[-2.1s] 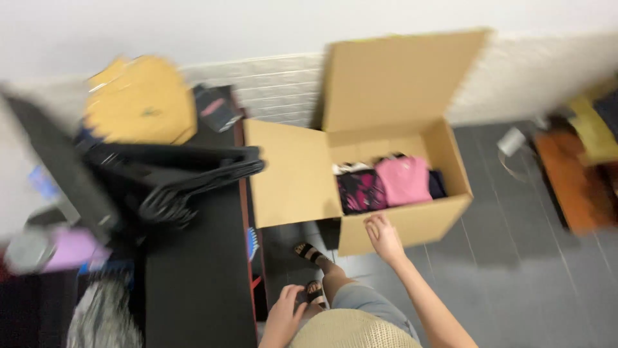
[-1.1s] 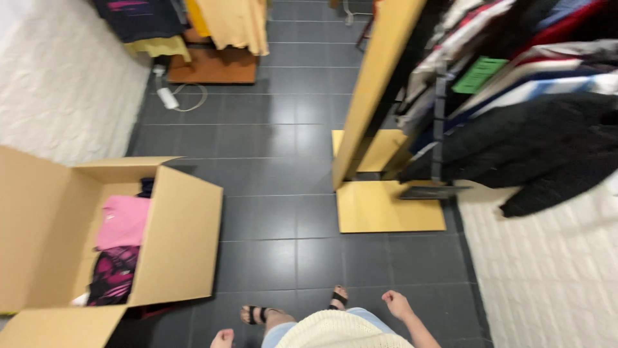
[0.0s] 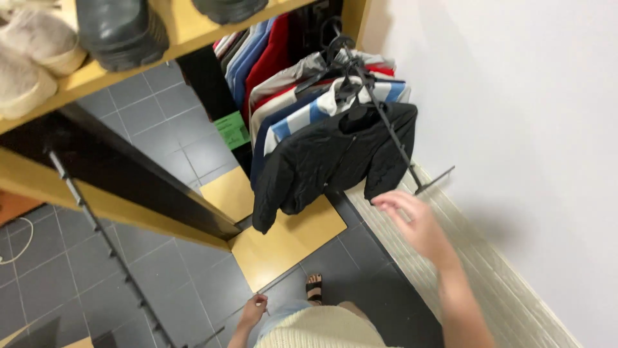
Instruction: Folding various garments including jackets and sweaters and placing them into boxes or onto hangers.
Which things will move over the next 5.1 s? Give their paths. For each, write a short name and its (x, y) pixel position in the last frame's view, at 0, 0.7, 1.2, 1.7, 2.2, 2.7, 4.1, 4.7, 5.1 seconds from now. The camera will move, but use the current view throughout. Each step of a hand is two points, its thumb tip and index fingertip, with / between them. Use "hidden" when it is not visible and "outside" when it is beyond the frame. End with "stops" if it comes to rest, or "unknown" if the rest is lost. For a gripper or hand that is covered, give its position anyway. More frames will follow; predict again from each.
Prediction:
black quilted jacket: (333, 158) (333, 158) (348, 146) (348, 177) (334, 241) (333, 290) (317, 341) (320, 341) (351, 345)
black plastic hanger: (357, 113) (357, 113) (357, 104) (343, 159) (334, 230) (333, 298) (299, 318) (296, 347) (340, 331)
left hand: (267, 297)/(270, 298) (287, 272)/(286, 268) (336, 141)/(329, 119) (331, 190)/(318, 157) (331, 247)/(331, 245) (330, 310)/(328, 319) outside outside outside
right hand: (385, 208)/(373, 203) (376, 80)/(372, 76) (371, 83)/(364, 79) (355, 146)/(350, 147) (354, 228)/(349, 228) (343, 313)/(339, 312) (335, 347)/outside (353, 345)/(354, 346) outside

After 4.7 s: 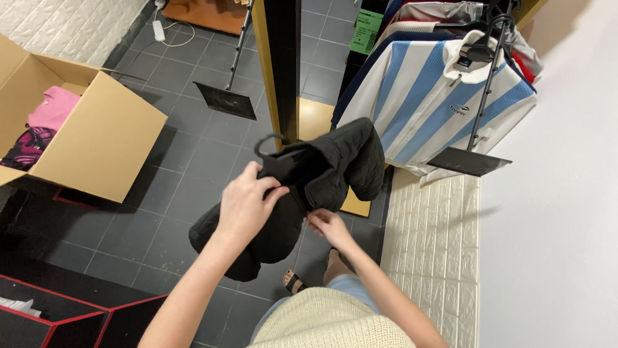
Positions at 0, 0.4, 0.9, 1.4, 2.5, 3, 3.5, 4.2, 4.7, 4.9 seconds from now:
black quilted jacket: (290, 203) (308, 216) (297, 233) (303, 235) (198, 277) (108, 233) outside outside outside outside
black plastic hanger: (280, 162) (311, 189) (302, 213) (303, 221) (195, 253) (71, 223) outside outside outside outside
left hand: (285, 189)/(276, 191) (309, 211)/(299, 213) (269, 223)/(270, 225) (223, 222)/(232, 204) (184, 252)/(194, 240) (84, 228)/(107, 220) outside outside outside (20, 267)/(22, 264)
right hand: (308, 215)/(307, 220) (310, 191)/(310, 166) (315, 202)/(312, 209) (350, 206)/(343, 216) (236, 201)/(233, 212) (78, 157)/(85, 170) (25, 173)/(24, 192) outside outside outside

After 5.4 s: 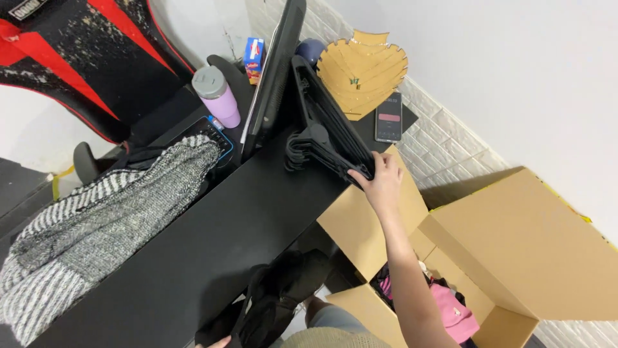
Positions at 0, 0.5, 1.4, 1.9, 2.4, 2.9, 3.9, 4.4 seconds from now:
black quilted jacket: (270, 302) (263, 305) outside outside (136, 310) (155, 281) (143, 283) (146, 311)
left hand: (227, 341)/(238, 325) outside/(234, 329) outside outside (100, 272)/(49, 258) (185, 293)/(144, 271) (111, 301)/(97, 293) (67, 323)/(82, 309)
right hand: (349, 172)/(372, 154) (345, 168)/(369, 151) outside (129, 347)/(162, 314) (140, 214)/(130, 205) (173, 286)/(177, 285) (170, 216)/(167, 208) (204, 252)/(210, 239)

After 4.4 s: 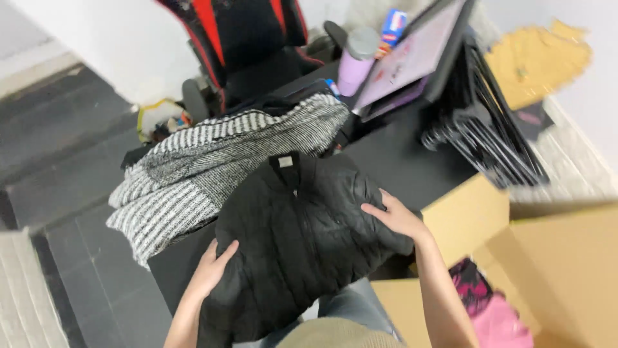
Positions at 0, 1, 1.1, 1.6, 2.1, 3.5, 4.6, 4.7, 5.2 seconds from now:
black quilted jacket: (299, 246) (443, 134) (355, 161) (290, 217) (284, 216) (287, 207) (271, 204) (272, 206) (287, 209)
left hand: (236, 239)/(230, 231) outside (228, 4)/outside (172, 186)/(180, 176) (188, 344)/(184, 340) (217, 276)/(210, 273) (285, 323)/(253, 328) (297, 320)/(282, 320) (290, 289)/(288, 265)
right hand: (363, 204)/(360, 195) (556, 347)/outside (449, 333)/(459, 310) (276, 341)/(270, 317) (387, 277)/(393, 268) (396, 179)/(398, 168) (327, 227)/(319, 201) (325, 226)/(318, 200) (379, 286)/(361, 256)

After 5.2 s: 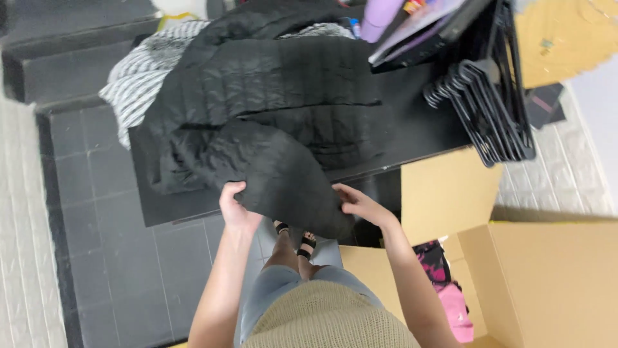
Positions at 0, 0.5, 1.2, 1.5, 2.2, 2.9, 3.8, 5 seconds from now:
black quilted jacket: (266, 121) (270, 113) (275, 116) (277, 110) (277, 110) (269, 120) (271, 123) (267, 141)
left hand: (244, 185)/(250, 167) (243, 178)/(252, 151) (198, 158)/(204, 170) (209, 160)/(186, 160) (266, 162)/(262, 134) (204, 208)/(218, 183) (206, 48)/(198, 52) (209, 120)/(207, 113)
right hand: (329, 207)/(324, 184) (336, 173)/(317, 177) (408, 119)/(448, 109) (362, 134)/(382, 110) (326, 151)/(326, 125) (378, 159)/(367, 141) (327, 61)/(324, 39) (332, 125)/(326, 107)

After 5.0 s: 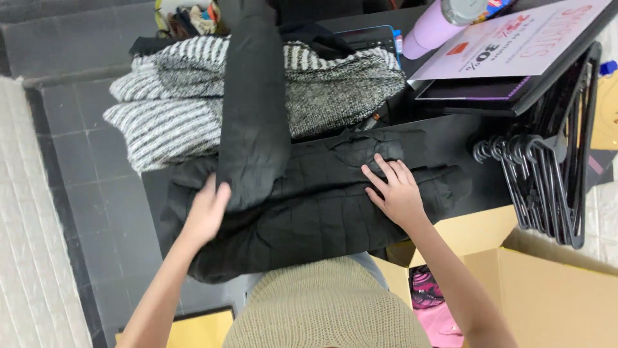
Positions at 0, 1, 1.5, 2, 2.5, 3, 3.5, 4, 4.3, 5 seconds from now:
black quilted jacket: (295, 198) (311, 202) (309, 202) (305, 200) (314, 202) (311, 193) (320, 190) (343, 193) (268, 196) (264, 194)
left hand: (235, 186)/(231, 170) (247, 189)/(257, 181) (281, 172)/(290, 147) (320, 200)/(320, 156) (322, 197)/(323, 155) (341, 248)/(353, 194) (347, 239)/(360, 193) (326, 179)/(353, 154) (273, 194)/(277, 175) (265, 209)/(264, 173)
right hand: (367, 186)/(362, 167) (425, 174)/(424, 150) (400, 165)/(454, 150) (349, 171)/(366, 134) (386, 168)/(417, 143) (417, 193)/(433, 196) (420, 188)/(428, 187) (423, 214)/(448, 183) (296, 242)/(296, 221) (240, 252)/(241, 217)

